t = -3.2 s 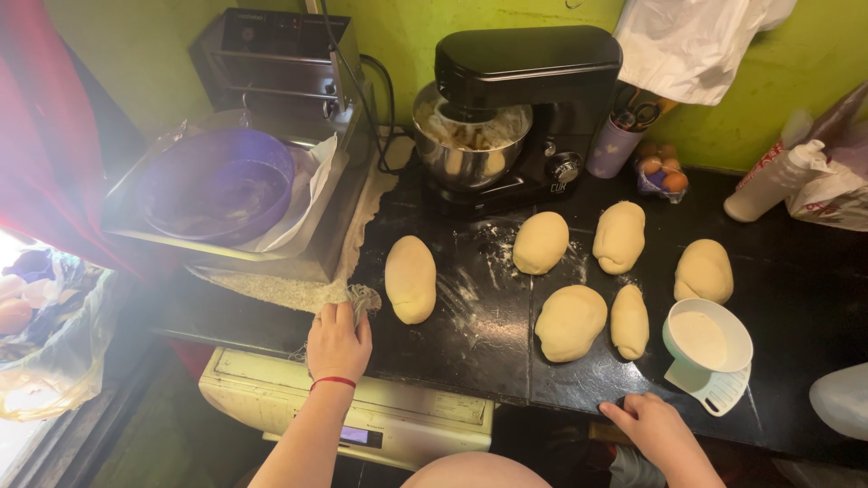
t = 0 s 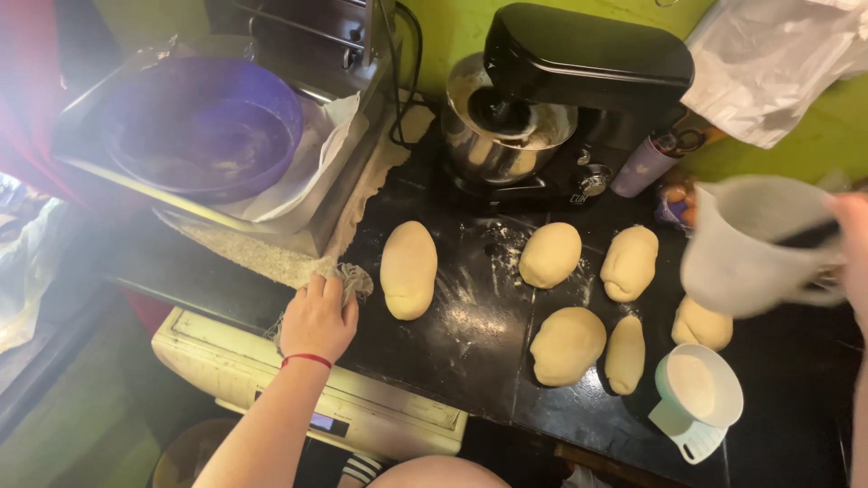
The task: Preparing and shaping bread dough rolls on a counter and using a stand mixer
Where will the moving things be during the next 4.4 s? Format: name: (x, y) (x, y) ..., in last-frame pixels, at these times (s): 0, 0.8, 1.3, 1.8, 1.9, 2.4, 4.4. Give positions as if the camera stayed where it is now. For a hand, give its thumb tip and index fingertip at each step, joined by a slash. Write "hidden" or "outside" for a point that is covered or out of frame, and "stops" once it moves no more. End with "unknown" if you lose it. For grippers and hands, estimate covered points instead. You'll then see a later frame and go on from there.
translucent plastic measuring jug with black utensil: (759, 244) (616, 153) (617, 149) (606, 143) (601, 142) (578, 135) outside
right hand: (819, 193)/(809, 199) (664, 79)/(674, 103) (652, 69)/(668, 95) (636, 62)/(641, 72) (628, 60)/(633, 69) (594, 43)/(599, 61) outside

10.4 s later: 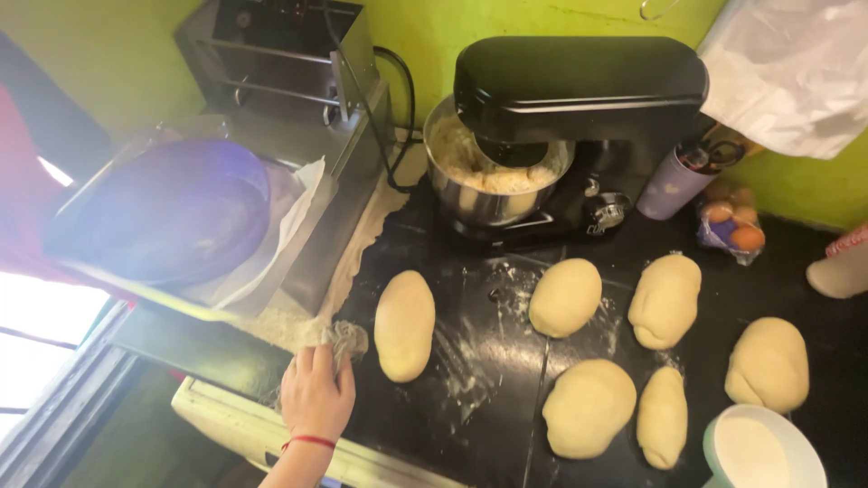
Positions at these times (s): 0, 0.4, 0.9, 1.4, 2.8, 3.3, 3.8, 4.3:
gray cleaning rag: (336, 340) (336, 346) (335, 349) (333, 352) stops
stand mixer's silver speed knob: (608, 213) (608, 213) (608, 213) (612, 219) (605, 235) stops
left hand: (344, 358)/(332, 359) (342, 365)/(327, 365) (337, 368)/(323, 368) (340, 368)/(327, 369) (343, 372)/(330, 373) stops
right hand: (780, 463)/(770, 453) outside (602, 248)/(627, 238) (600, 224)/(624, 229) outside outside stops

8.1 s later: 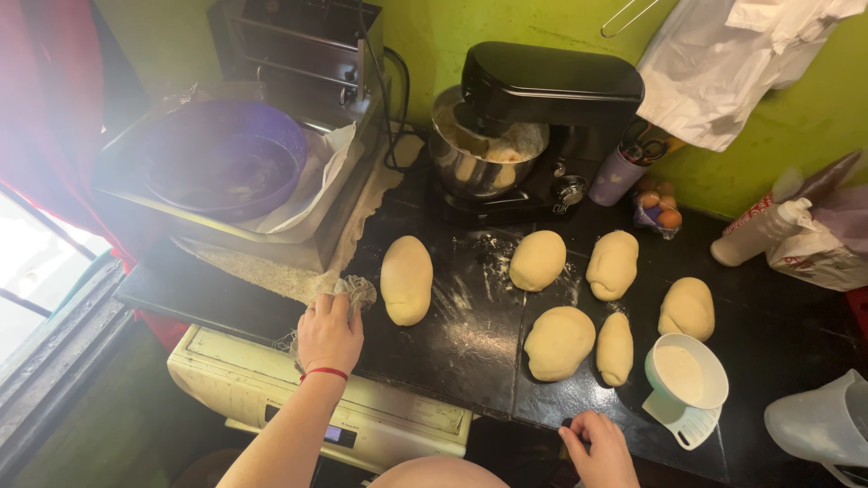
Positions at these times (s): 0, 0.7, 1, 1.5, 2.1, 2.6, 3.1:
gray cleaning rag: (347, 291) (346, 291) (347, 291) (348, 292) (347, 341) (383, 424) (356, 413)
left hand: (356, 306)/(346, 305) (356, 308)/(345, 308) (356, 306)/(345, 307) (355, 306)/(346, 302) (341, 352)/(340, 339) (378, 434)/(388, 411) (331, 401)/(350, 395)
right hand: (563, 431)/(575, 439) (562, 430)/(575, 439) (562, 430)/(574, 439) (563, 431)/(574, 439) (523, 436)/(521, 421) (392, 435)/(383, 407) (380, 427)/(377, 418)

